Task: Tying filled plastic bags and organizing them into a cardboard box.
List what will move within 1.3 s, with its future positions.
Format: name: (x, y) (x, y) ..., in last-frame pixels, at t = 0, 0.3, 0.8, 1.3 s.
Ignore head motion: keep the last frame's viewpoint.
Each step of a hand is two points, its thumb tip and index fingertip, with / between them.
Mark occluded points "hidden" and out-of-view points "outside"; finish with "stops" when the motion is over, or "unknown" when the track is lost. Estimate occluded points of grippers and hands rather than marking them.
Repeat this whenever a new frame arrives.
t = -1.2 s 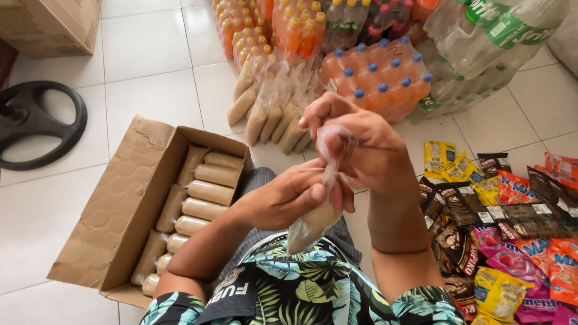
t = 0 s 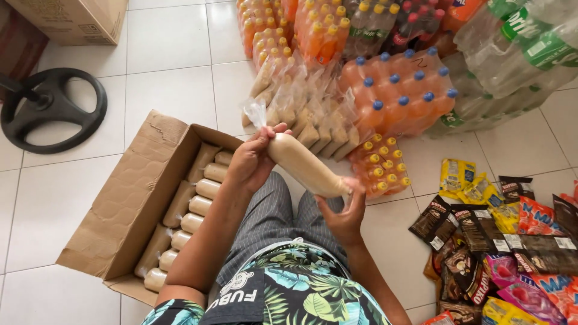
clear plastic bag of brown sugar: (305, 164) (300, 175) (289, 180) (295, 180)
right hand: (322, 202)/(339, 175) (350, 194)/(308, 188) (332, 210)/(317, 183) (334, 200)/(303, 186)

